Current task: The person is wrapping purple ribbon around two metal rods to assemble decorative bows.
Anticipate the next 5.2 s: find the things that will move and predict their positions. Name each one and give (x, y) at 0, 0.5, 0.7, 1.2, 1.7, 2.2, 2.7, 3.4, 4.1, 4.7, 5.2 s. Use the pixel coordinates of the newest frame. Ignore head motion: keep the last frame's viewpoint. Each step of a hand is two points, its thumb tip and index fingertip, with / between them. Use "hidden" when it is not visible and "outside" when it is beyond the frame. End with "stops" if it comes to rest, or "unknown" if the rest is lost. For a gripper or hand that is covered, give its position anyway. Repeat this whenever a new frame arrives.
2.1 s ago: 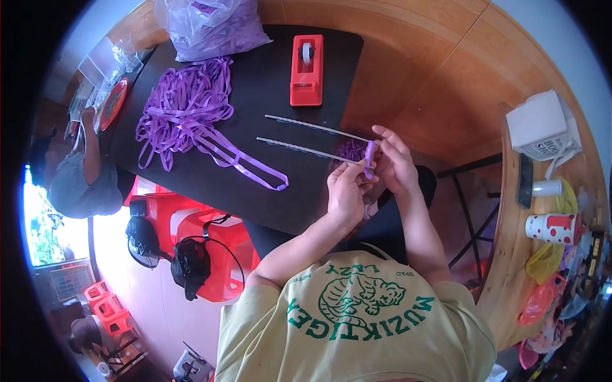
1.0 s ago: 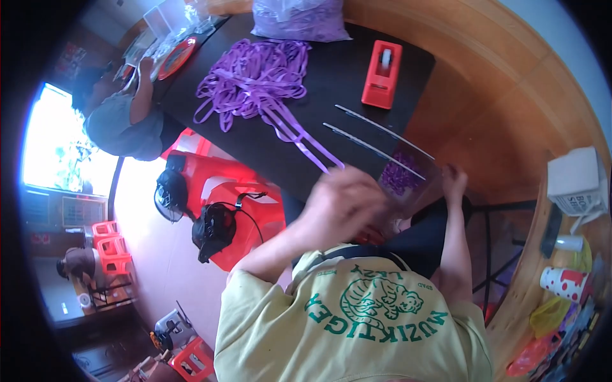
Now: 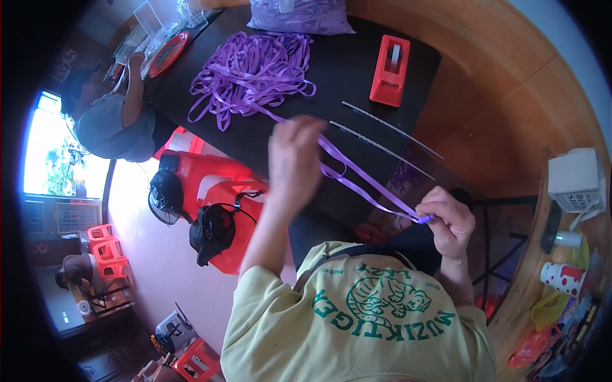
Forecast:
purple ribbon: (387, 199) (431, 222) (428, 216) (437, 200) (436, 195) (436, 208) (437, 218) (438, 181) (420, 165) (419, 167) (417, 171)
left hand: (317, 142)/(322, 129) (332, 140)/(338, 123) (430, 229)/(438, 197) (437, 212)/(439, 209) (435, 199)/(439, 202) (437, 214)/(443, 213) (436, 215)/(443, 214) (434, 194)/(438, 194) (419, 174)/(422, 171) (422, 178)/(422, 174) (418, 186)/(420, 187)
right hand: (426, 214)/(423, 210) (446, 206)/(439, 197) (445, 210)/(439, 201) (450, 197)/(450, 187) (458, 201)/(453, 191) (447, 211)/(451, 209) (449, 218)/(454, 217) (456, 172)/(452, 164) (427, 157)/(426, 147) (402, 206)/(398, 200) (428, 197)/(424, 186)

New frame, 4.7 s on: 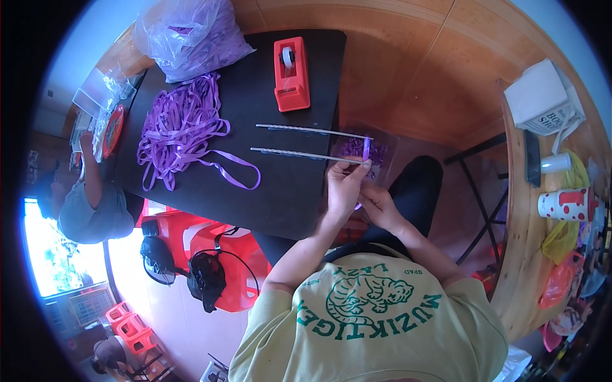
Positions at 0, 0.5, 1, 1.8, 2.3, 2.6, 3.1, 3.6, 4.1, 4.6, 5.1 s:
purple ribbon: (366, 152) (365, 157) (364, 161) (361, 170) (365, 137) (366, 142) (364, 147) (363, 151) stops
left hand: (366, 164)/(365, 161) (362, 174)/(365, 174) (361, 180)/(364, 182) (364, 174)/(366, 179) (382, 202)/(388, 192) (372, 198)/(376, 192) (358, 148)/(355, 133) (365, 143)/(369, 136) (362, 169)/(365, 166) (362, 175)/(365, 172) (361, 185)/(363, 188)
right hand: (358, 198)/(353, 194) (380, 180)/(373, 171) (367, 174)/(363, 174) (365, 172)/(364, 164) (365, 121)/(368, 126) (366, 117)/(373, 122) (362, 124)/(370, 127) (368, 135)/(366, 136) (383, 163)/(385, 160) (377, 171)/(375, 165) (370, 182)/(365, 170)

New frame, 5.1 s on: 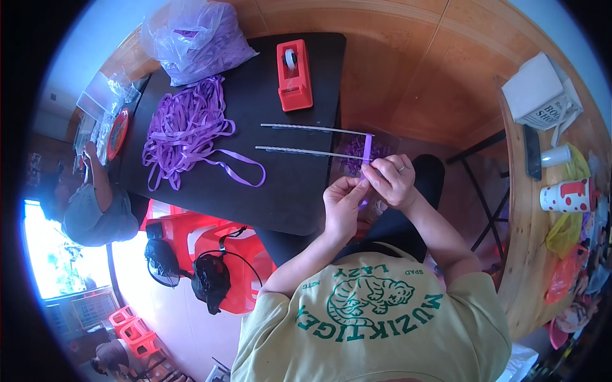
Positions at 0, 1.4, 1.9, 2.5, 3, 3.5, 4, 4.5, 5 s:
purple ribbon: (367, 152) (368, 137) (369, 141) (366, 149) (364, 148) (365, 147) (369, 148) (371, 148) (371, 154)
left hand: (364, 181)/(366, 184) (358, 166)/(359, 157) (367, 142)/(363, 124) (367, 145)/(370, 139) (362, 160)/(367, 156) (361, 163)/(363, 162) (363, 167)/(364, 162) (368, 165)/(369, 161) (372, 163)/(375, 162)
right hand: (372, 178)/(367, 166) (366, 113)/(375, 119) (366, 118)/(373, 121) (367, 137)/(366, 140) (380, 166)/(379, 167) (381, 166)/(378, 168) (388, 162)/(384, 162) (378, 115)/(376, 114) (296, 80)/(302, 87)

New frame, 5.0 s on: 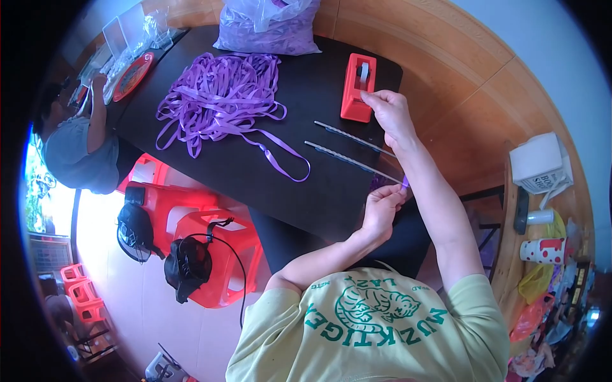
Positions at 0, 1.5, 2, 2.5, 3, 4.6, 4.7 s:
piece of clear tape: hidden (378, 108) (415, 166) hidden hidden hidden hidden
left hand: (403, 190)/(406, 189) (400, 193)/(406, 189) (400, 192)/(401, 187) (389, 177)/(396, 187) (394, 169)/(399, 183) (394, 181)/(398, 181) (394, 182)/(399, 181)
right hand: (363, 93)/(364, 101) (365, 118)/(367, 119) (423, 164)/(424, 173) (411, 173)/(413, 178) (409, 172)/(411, 178) (401, 176)/(395, 171) (402, 176)/(396, 171)

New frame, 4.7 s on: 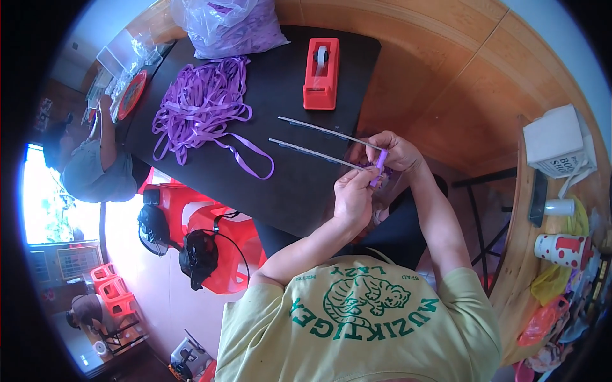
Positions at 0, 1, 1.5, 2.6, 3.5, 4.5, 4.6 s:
purple ribbon: (380, 166) (381, 170) (383, 170) (378, 172) (378, 165) (400, 167) (429, 164)
left hand: (372, 170)/(376, 169) (379, 169)/(381, 167) (380, 169)/(383, 168) (372, 168)/(375, 166) (372, 168)/(375, 171) (396, 239)/(397, 242) (386, 249)/(388, 250)
right hand: (380, 163)/(373, 157) (377, 151)/(369, 151) (375, 161)/(379, 159) (379, 157)/(377, 156) (383, 159)/(373, 157) (400, 160)/(407, 149) (431, 156)/(438, 148)

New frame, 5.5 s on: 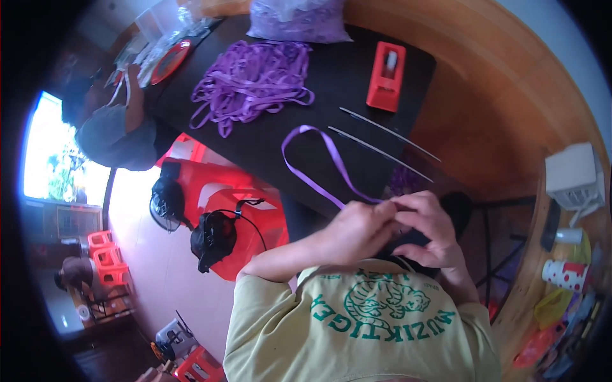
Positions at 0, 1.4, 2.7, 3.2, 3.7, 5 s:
purple ribbon: (327, 172) (427, 168) (421, 178) (425, 170) stops
left hand: (391, 227)/(393, 223) (425, 181)/(430, 178) (422, 182)/(422, 184) (414, 191)/(416, 189) (417, 184)/(415, 171) (447, 136)/(452, 147)
right hand: (399, 243)/(400, 216) (440, 154)/(439, 149) (421, 193)/(416, 189) (420, 183)/(416, 180) (416, 193)/(413, 195) (432, 164)/(432, 165)

